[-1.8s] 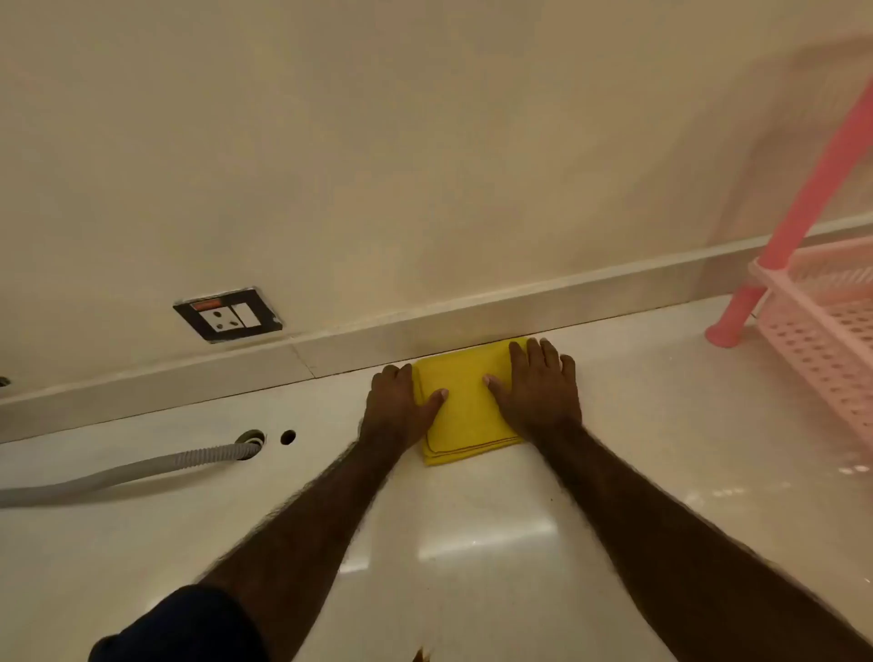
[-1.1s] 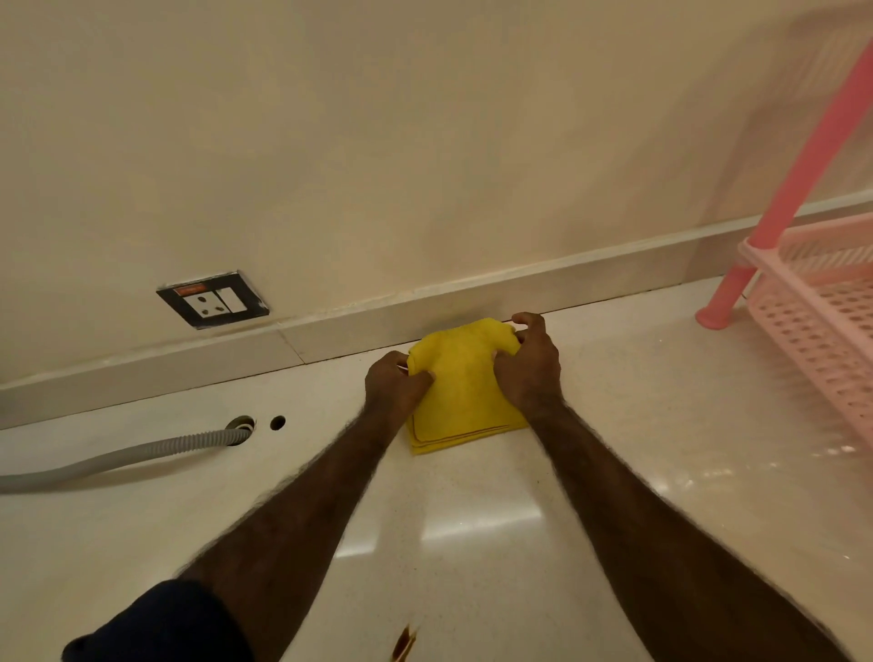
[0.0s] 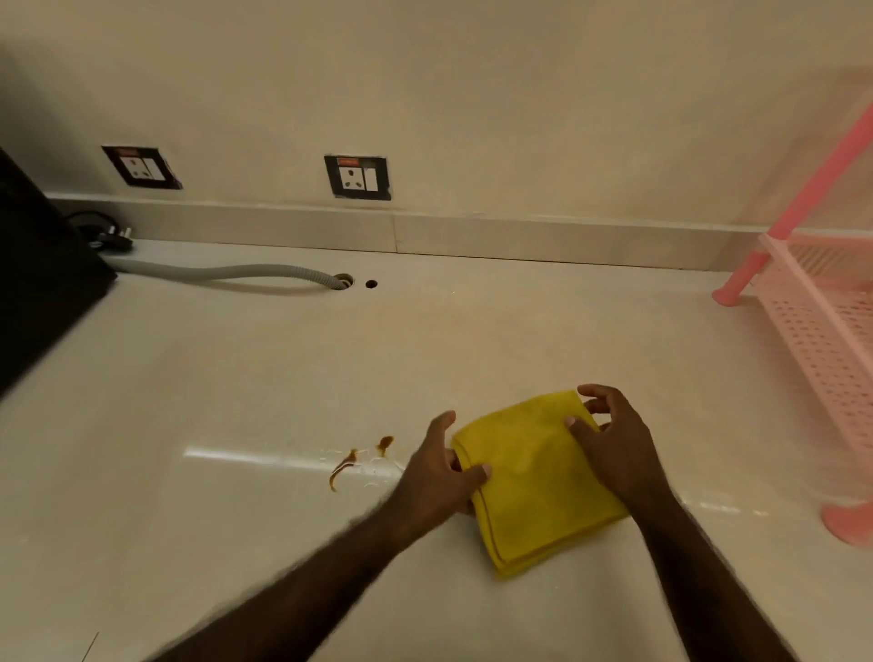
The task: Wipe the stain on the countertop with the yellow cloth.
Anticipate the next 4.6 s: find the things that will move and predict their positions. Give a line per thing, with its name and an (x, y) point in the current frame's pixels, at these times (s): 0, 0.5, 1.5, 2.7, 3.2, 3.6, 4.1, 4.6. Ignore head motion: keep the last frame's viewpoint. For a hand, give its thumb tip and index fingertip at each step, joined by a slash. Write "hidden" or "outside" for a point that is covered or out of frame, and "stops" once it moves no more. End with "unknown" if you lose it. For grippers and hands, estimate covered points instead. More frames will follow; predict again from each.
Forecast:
yellow cloth: (537, 479) (545, 522) (491, 530) (510, 463) (473, 535) (398, 566) (400, 562) (462, 471)
left hand: (490, 470)/(455, 415) (421, 520)/(406, 484) (300, 511)/(263, 471) stops
right hand: (569, 417)/(581, 390) (524, 489)/(555, 464) (426, 517)/(488, 461) (439, 471)/(494, 419) (420, 520)/(475, 458) (337, 572)/(380, 487) (346, 575)/(386, 489) (409, 459)/(458, 410)

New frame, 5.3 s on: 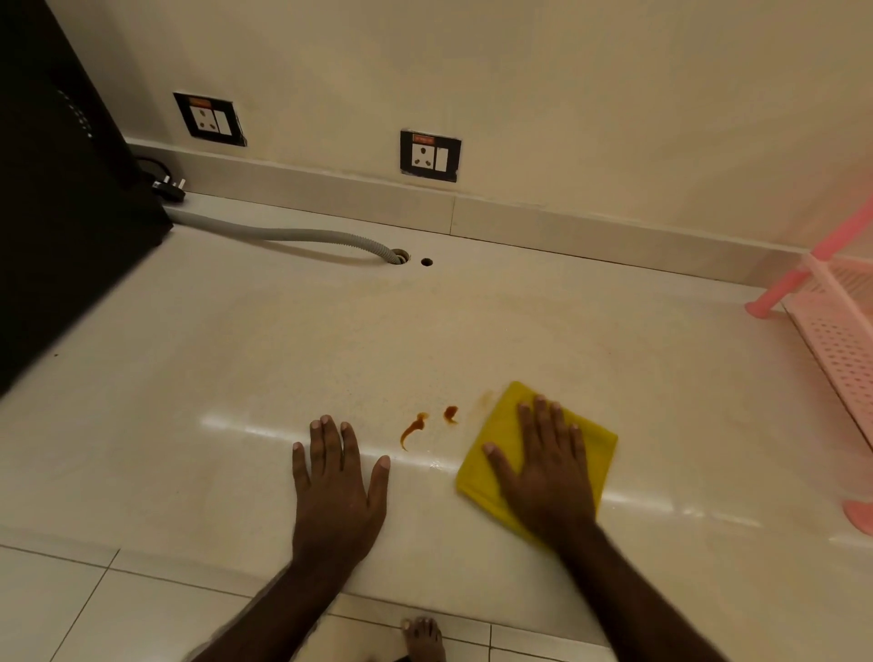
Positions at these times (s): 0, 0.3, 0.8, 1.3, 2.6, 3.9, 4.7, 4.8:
yellow cloth: (537, 464) (510, 393) (518, 509) (508, 420) (503, 502) (446, 427) (323, 381) (340, 375)
left hand: (383, 462)/(344, 424) (381, 463)/(343, 425) (380, 462)/(343, 424) (380, 463)/(342, 424) (532, 501)/(522, 446) (479, 429)/(450, 387) (354, 380)/(326, 345) (378, 372)/(348, 340)
right hand: (495, 442)/(531, 399) (469, 389)/(491, 347) (463, 521)/(476, 448) (466, 406)/(496, 369) (577, 475)/(581, 445) (581, 494)/(602, 460) (563, 494)/(589, 457) (563, 494)/(590, 457)

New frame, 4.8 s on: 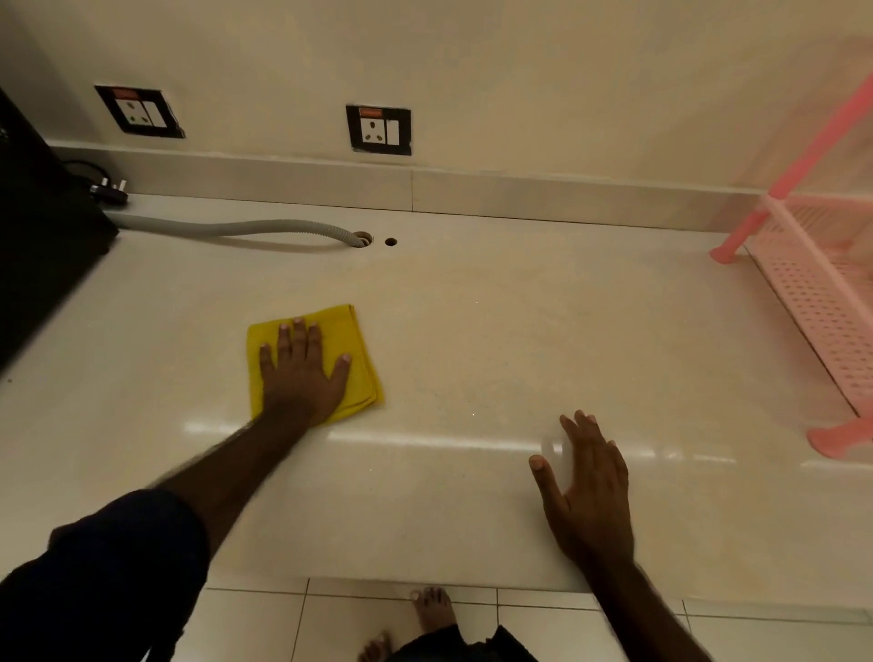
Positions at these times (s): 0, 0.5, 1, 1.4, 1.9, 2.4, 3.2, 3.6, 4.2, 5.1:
yellow cloth: (312, 366) (410, 424) (265, 407) (336, 467) (482, 481) (460, 444) (507, 365) (329, 408) (433, 430) (346, 488)
left hand: (350, 358)/(317, 330) (445, 423)/(420, 376) (297, 402)/(257, 372) (380, 453)/(336, 413) (508, 473)/(494, 425) (356, 446)/(351, 411) (317, 437)/(299, 401) (247, 432)/(232, 405) (407, 424)/(407, 386) (320, 489)/(304, 446)
right hand: (542, 457)/(566, 418) (548, 458)/(578, 420) (553, 463)/(579, 425) (557, 464)/(581, 426) (543, 467)/(544, 431) (401, 438)/(433, 385) (444, 356)/(492, 326) (279, 455)/(284, 378) (430, 432)/(443, 384) (337, 494)/(347, 434)

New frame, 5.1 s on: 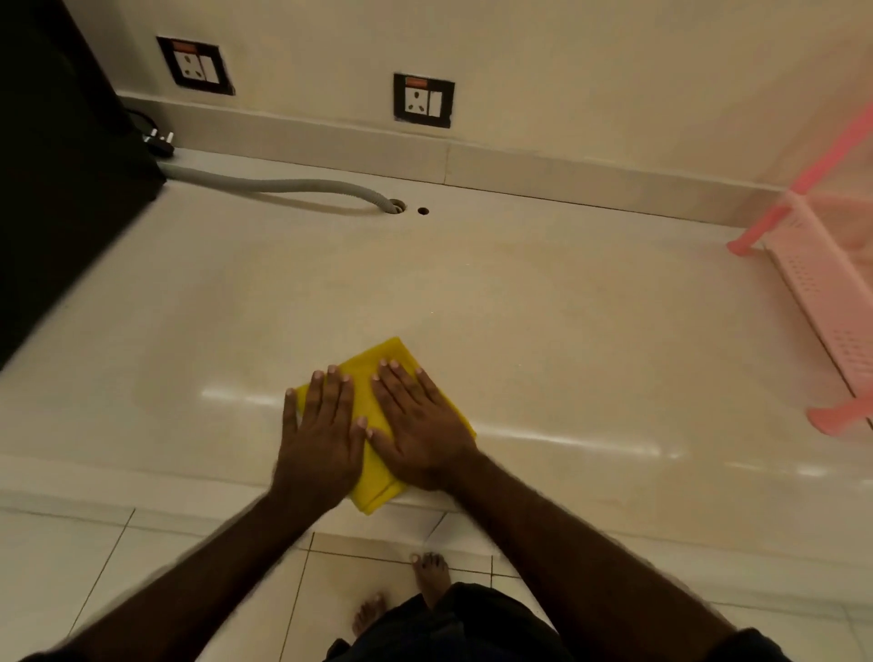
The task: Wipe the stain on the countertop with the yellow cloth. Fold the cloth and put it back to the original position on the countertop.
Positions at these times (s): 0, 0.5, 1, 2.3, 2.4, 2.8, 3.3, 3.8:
yellow cloth: (379, 423) (533, 429) (509, 475) (505, 472) (509, 464) (548, 393) (597, 287) (574, 229)
left hand: (356, 422)/(342, 383) (523, 427)/(515, 383) (480, 462)/(478, 403) (464, 508)/(458, 516) (457, 491)/(451, 499) (485, 364)/(482, 369) (555, 255)/(545, 248) (548, 200)/(538, 200)
right hand: (373, 426)/(383, 375) (537, 438)/(557, 399) (490, 477)/(522, 433) (483, 415)/(497, 406) (495, 406)/(507, 399) (567, 345)/(565, 344) (638, 260)/(633, 260) (611, 216)/(617, 218)

